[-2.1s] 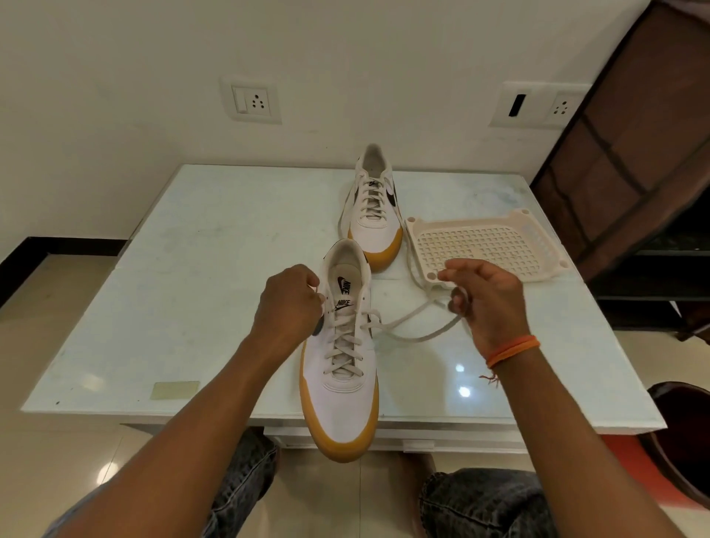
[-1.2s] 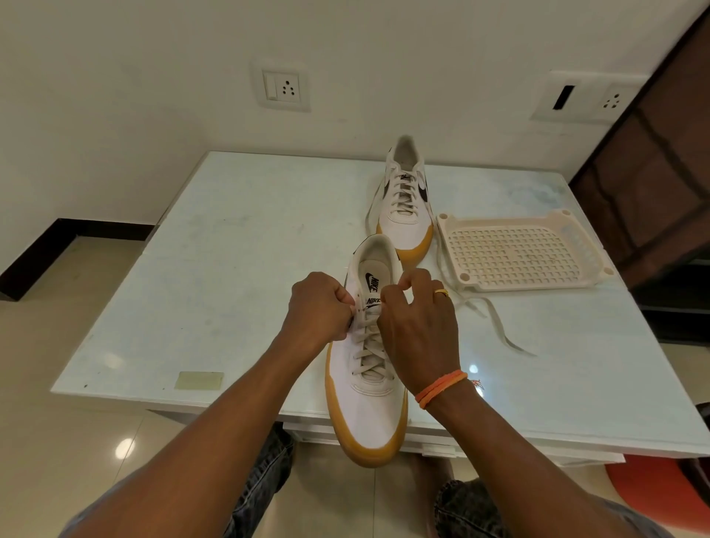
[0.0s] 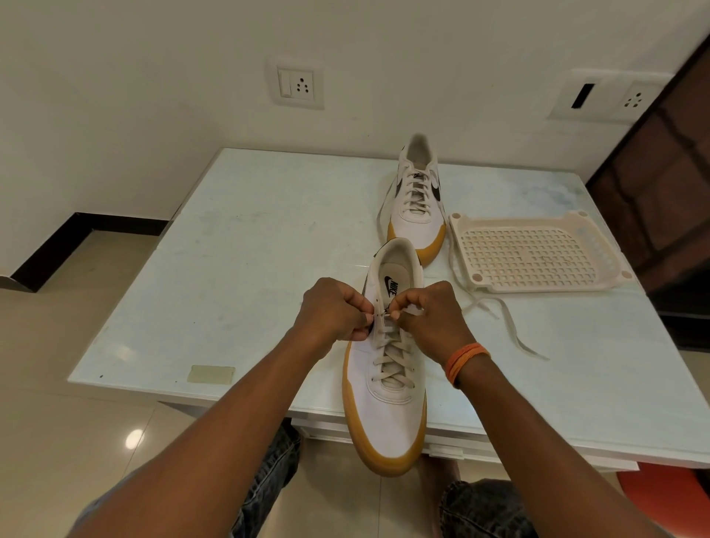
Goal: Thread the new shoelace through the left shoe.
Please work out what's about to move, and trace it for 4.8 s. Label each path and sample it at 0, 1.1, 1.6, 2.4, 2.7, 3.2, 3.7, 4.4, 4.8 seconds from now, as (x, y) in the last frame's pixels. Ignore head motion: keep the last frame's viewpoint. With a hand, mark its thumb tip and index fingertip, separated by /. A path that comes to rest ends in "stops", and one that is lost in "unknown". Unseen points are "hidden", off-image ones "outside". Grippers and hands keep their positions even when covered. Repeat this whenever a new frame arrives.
white shoelace: (390, 336) (383, 326) (391, 331) (381, 324) (392, 340) (399, 337) (398, 336) (392, 338) (391, 337)
left hand: (371, 320)/(372, 315) (287, 275)/(257, 284) (375, 299)/(365, 314) (298, 264)/(287, 285) (350, 276)/(335, 289) (388, 291)/(373, 308) (352, 290)/(371, 289) (389, 302)/(381, 308) (389, 304)/(379, 306)
right hand: (386, 315)/(381, 312) (437, 302)/(398, 294) (424, 298)/(411, 293) (424, 277)/(412, 296) (504, 329)/(515, 323) (505, 315)/(506, 312) (428, 289)/(431, 289) (400, 300)/(399, 310) (393, 300)/(389, 306)

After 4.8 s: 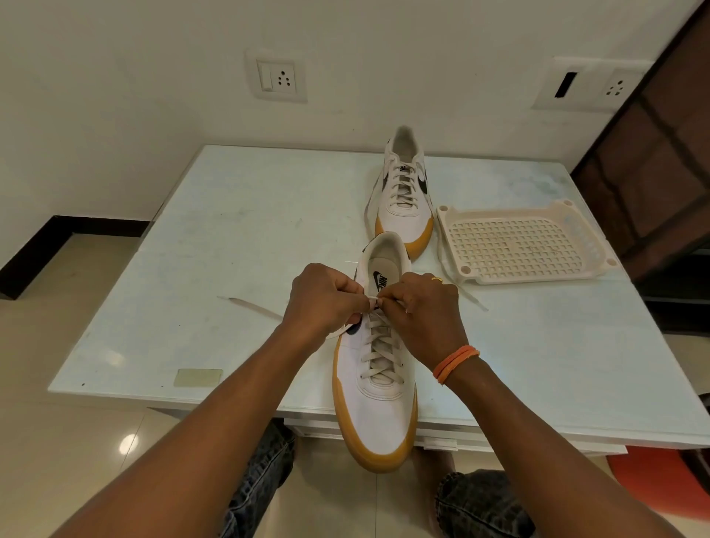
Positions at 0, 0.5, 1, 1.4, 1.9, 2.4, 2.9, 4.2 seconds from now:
left hand: (377, 299)/(367, 301) (363, 298)/(363, 300) (302, 257)/(307, 263) (301, 265)/(290, 282) (337, 260)/(332, 268) (357, 280)/(345, 310) (346, 272)/(345, 280) (404, 274)/(406, 288)
right hand: (381, 295)/(378, 302) (384, 292)/(381, 304) (412, 269)/(398, 277) (409, 275)/(396, 282) (408, 273)/(399, 294) (400, 283)/(394, 289) (391, 294)/(396, 292) (398, 252)/(378, 289)

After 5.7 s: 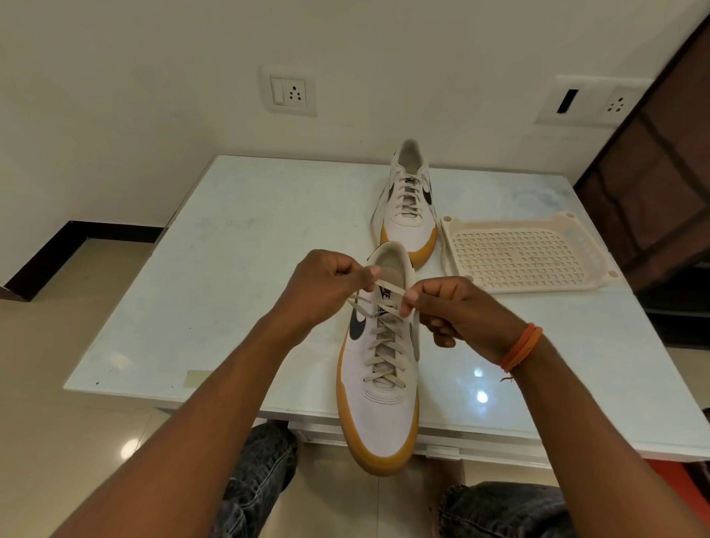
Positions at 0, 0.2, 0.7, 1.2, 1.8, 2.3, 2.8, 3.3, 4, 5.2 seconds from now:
white shoelace: (384, 324) (383, 321) (384, 318) (382, 320) (388, 333) (387, 341) (391, 338) (389, 339) (390, 327) (389, 328)
left hand: (379, 265)/(377, 286) (351, 262)/(348, 286) (338, 273)/(324, 270) (317, 309)/(296, 285) (403, 293)/(395, 293) (387, 287)/(386, 291) (396, 295)/(402, 306) (396, 300)/(400, 304) (396, 275)/(393, 304) (360, 274)/(367, 275)
right hand: (408, 295)/(399, 316) (439, 292)/(435, 307) (452, 267)/(437, 275) (415, 277)/(406, 279) (392, 294)/(391, 292) (424, 296)/(422, 301) (418, 317)/(416, 314) (409, 312)/(411, 312) (491, 269)/(481, 276) (455, 301)/(456, 301)

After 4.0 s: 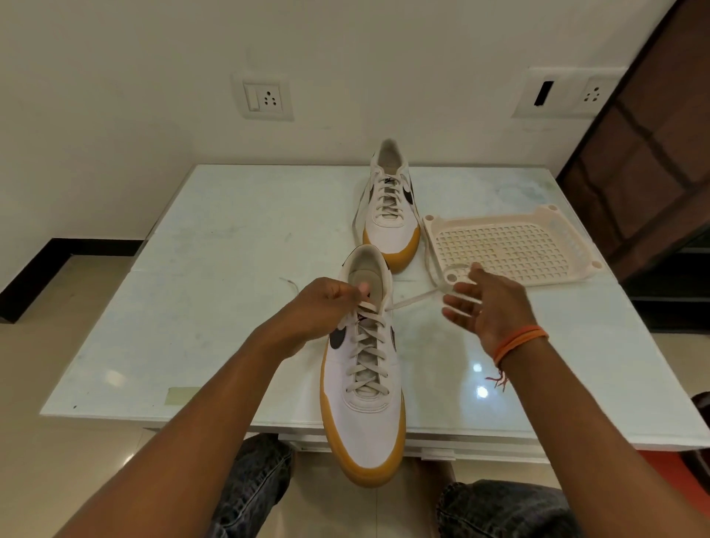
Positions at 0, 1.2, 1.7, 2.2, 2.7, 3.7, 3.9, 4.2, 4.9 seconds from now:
white Nike sneaker with gum sole: (364, 365) (362, 368) (362, 368) (362, 368) (362, 368) (360, 368) (361, 369) (364, 368) (286, 288)
white shoelace: (372, 333) (368, 334) (363, 331) (362, 319) (363, 324) (370, 337) (369, 343) (375, 328) (286, 258)
left hand: (373, 280)/(374, 308) (334, 282)/(342, 281) (382, 261)/(405, 233) (314, 248)/(320, 236) (344, 277)/(353, 270) (363, 288)/(360, 296) (368, 303)/(357, 278) (402, 357)/(340, 273) (313, 283)/(250, 228)
right hand: (470, 268)/(462, 275) (437, 302)/(437, 303) (423, 254)/(396, 255) (388, 229)/(377, 227) (366, 257)/(352, 250) (390, 292)/(384, 276) (386, 291)/(378, 276) (381, 282)/(376, 288) (354, 244)/(394, 210)

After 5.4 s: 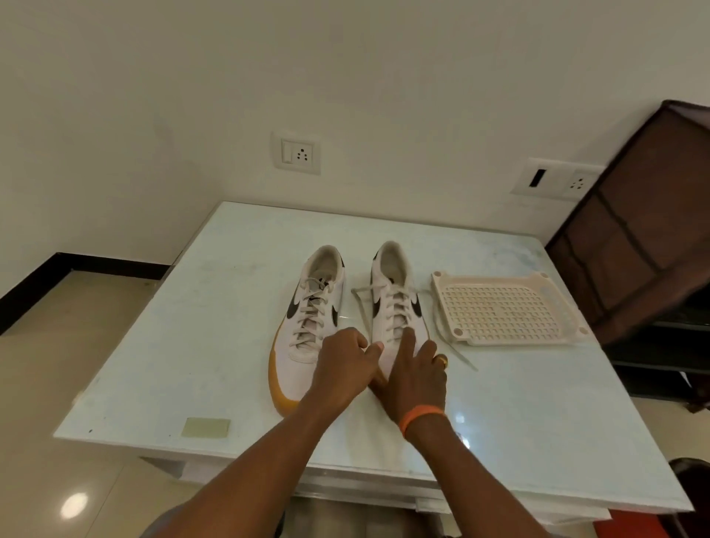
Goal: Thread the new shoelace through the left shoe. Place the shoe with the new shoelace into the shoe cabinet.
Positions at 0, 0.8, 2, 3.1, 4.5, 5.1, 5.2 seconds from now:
white Nike sneaker with gum sole: (397, 316) (414, 412) (412, 412) (412, 412) (412, 412) (408, 404) (402, 402)
white shoelace: (312, 311) (312, 311) (312, 311) (312, 311) (312, 311) (319, 299) (320, 294)
white shoelace: (396, 310) (412, 394) (429, 399) (409, 367) (406, 373) (404, 385) (400, 382)
left hand: (375, 338)/(365, 352) (389, 318)/(399, 330) (432, 332)/(458, 357) (389, 310)/(396, 298) (381, 322)/(384, 325) (346, 358)/(293, 315) (331, 361)/(297, 312)
right hand: (365, 372)/(411, 329) (424, 346)/(429, 379) (441, 327)/(429, 324) (410, 317)/(405, 308) (416, 341)/(399, 327) (420, 334)/(402, 330) (417, 333)/(402, 330)

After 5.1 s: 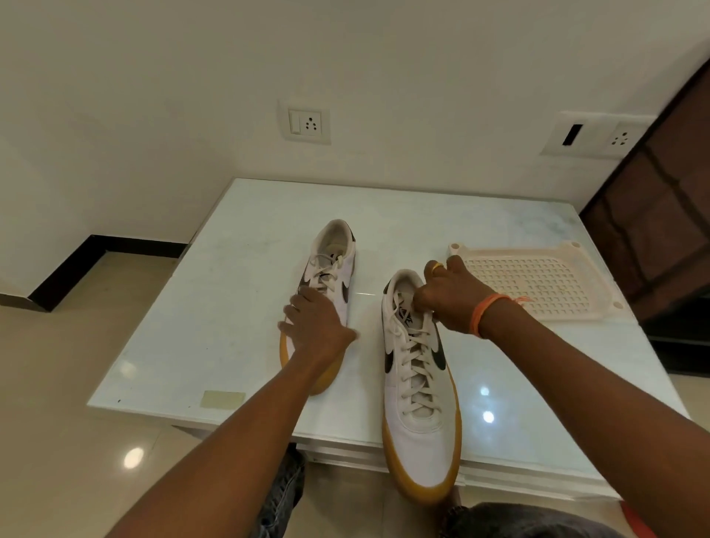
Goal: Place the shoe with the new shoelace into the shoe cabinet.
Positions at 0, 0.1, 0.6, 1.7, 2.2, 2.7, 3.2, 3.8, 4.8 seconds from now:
white Nike sneaker with gum sole: (323, 297) (324, 292) (333, 287) (393, 323) (415, 327) (441, 241) outside hidden outside
white Nike sneaker with gum sole: (419, 379) (413, 377) (328, 353) (338, 331) (349, 331) (368, 269) outside hidden outside
white shoelace: (325, 274) (327, 269) (336, 274) (393, 319) (418, 325) (451, 202) hidden hidden outside
white shoelace: (415, 361) (411, 357) (327, 333) (342, 306) (355, 307) (373, 243) outside hidden outside
left hand: (357, 333)/(303, 290) (342, 336)/(308, 287) (339, 345)/(323, 263) (370, 371)/(345, 340) (368, 372)/(338, 331) (376, 307)/(355, 274) outside unknown
right hand: (433, 308)/(414, 304) (429, 308)/(414, 305) (386, 342)/(390, 310) (367, 377)/(382, 342) (357, 413)/(361, 375) (391, 333)/(391, 325) outside unknown

